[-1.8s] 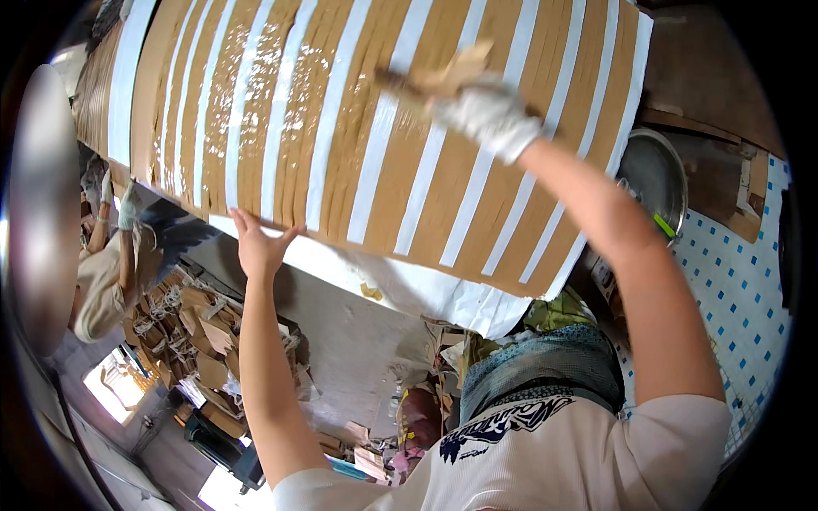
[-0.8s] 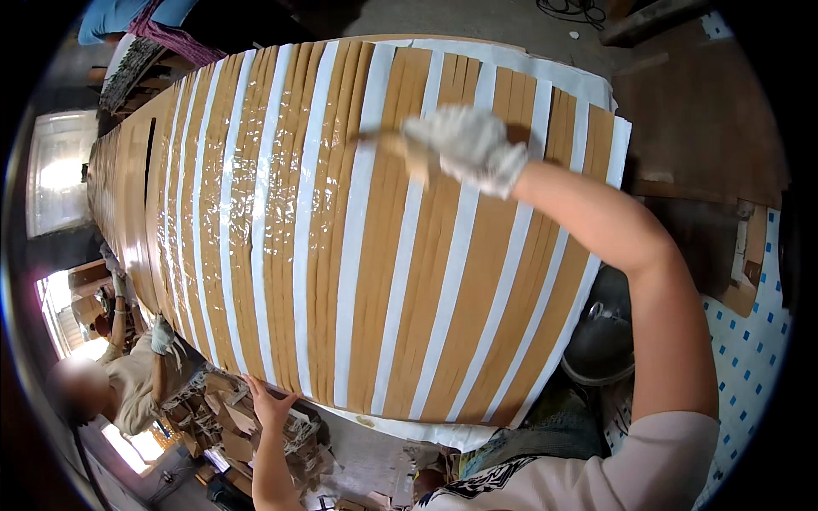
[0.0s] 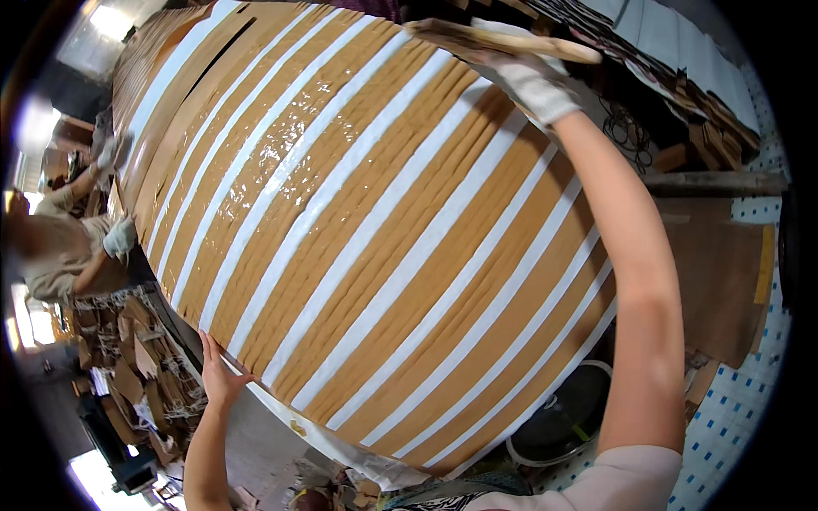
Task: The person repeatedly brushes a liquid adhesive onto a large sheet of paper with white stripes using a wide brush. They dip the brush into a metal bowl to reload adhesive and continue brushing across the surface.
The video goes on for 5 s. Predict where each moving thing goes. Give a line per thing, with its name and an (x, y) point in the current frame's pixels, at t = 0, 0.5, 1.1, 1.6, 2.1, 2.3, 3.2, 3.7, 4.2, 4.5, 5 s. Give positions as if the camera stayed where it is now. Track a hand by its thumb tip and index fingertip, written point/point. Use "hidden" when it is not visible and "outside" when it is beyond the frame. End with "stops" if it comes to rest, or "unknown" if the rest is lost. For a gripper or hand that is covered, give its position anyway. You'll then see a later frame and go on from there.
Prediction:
wide wooden-handled brush: (492, 41) (421, 67) (512, 136) (398, 157) (312, 92) (291, 148) (329, 284) (219, 170) (257, 243) (233, 322) (247, 328)
left hand: (253, 387)/(202, 337) (257, 387)/(204, 338) (258, 385)/(207, 339) (261, 388)/(208, 339) (260, 382)/(209, 335) (260, 382)/(209, 335) (268, 379)/(212, 333) (268, 376)/(214, 329) (267, 382)/(212, 328) (236, 368)/(218, 323) (228, 361)/(218, 320)
right hand: (463, 61)/(474, 50) (403, 56)/(406, 64) (496, 144)/(487, 137) (396, 157)/(389, 148) (327, 102)/(330, 93) (298, 151)/(298, 139) (331, 273)/(311, 271) (237, 191)/(239, 169) (271, 253)/(266, 244) (232, 316)/(223, 314) (254, 325)/(239, 324)

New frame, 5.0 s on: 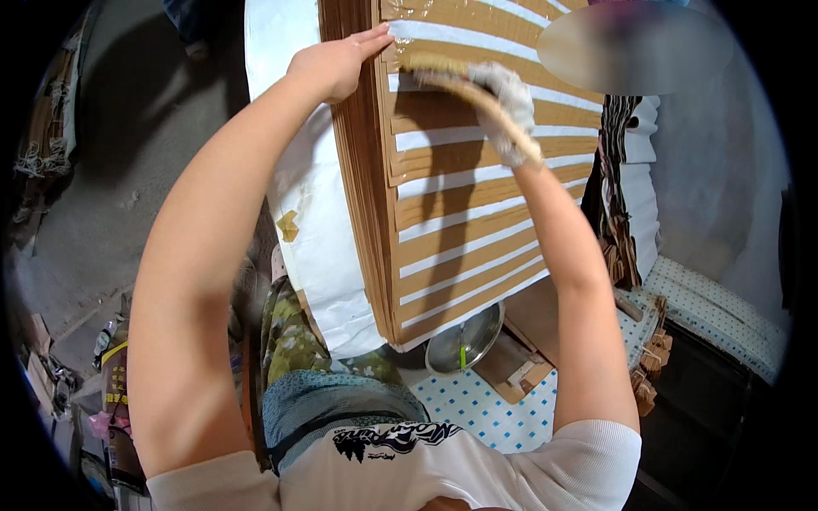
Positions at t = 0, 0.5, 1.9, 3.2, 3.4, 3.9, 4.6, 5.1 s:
wide wooden-handled brush: (463, 88) (471, 183) (467, 338) (471, 334) (492, 281) (566, 214) (558, 204) (503, 223)
left hand: (328, 74)/(391, 37) (346, 80)/(390, 43) (346, 182)/(344, 104) (354, 196)/(358, 111) (359, 198)/(363, 116) (344, 200)/(350, 120) (331, 207)/(338, 125) (329, 196)/(348, 117)
right hand: (475, 95)/(473, 81) (480, 181)/(466, 171) (461, 336)/(466, 329) (463, 345)/(470, 338) (489, 284)/(497, 271) (555, 211)/(546, 220) (566, 206)/(560, 210) (509, 227)/(510, 229)

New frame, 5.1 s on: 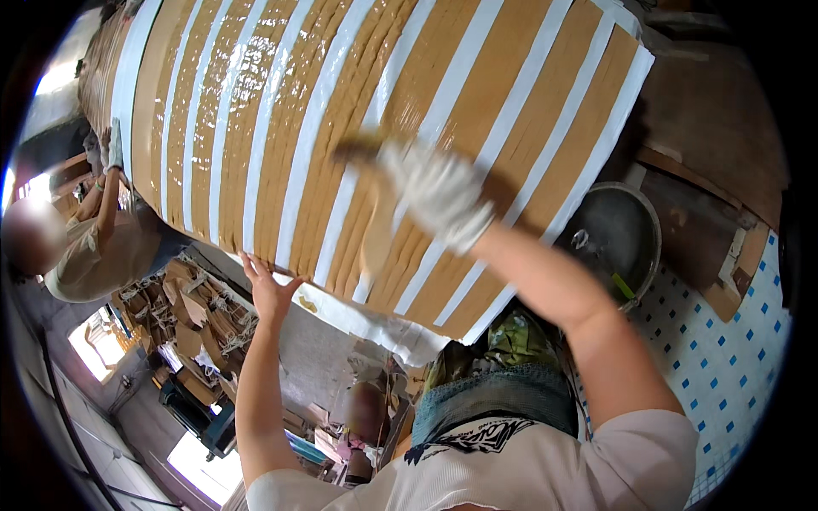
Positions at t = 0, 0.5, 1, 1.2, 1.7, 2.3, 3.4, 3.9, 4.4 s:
wide wooden-handled brush: (374, 179) (411, 147) (449, 168) (383, 282) outside (494, 126) (498, 229) (510, 156) outside
left hand: (300, 279)/(247, 252) (318, 274)/(247, 240) (324, 264)/(251, 236) (322, 268)/(251, 239) (309, 285)/(243, 253) (308, 275)/(241, 246) (308, 272)/(244, 245) (298, 278)/(239, 248) (299, 283)/(238, 250)
right hand: (404, 160)/(413, 157) (411, 181)/(423, 175) (434, 201)/(452, 184) (406, 278)/(409, 268) (539, 4)/(560, 8) (512, 141)/(515, 121) (484, 253)/(492, 225) (537, 159)/(532, 150) (587, 25)/(601, 27)

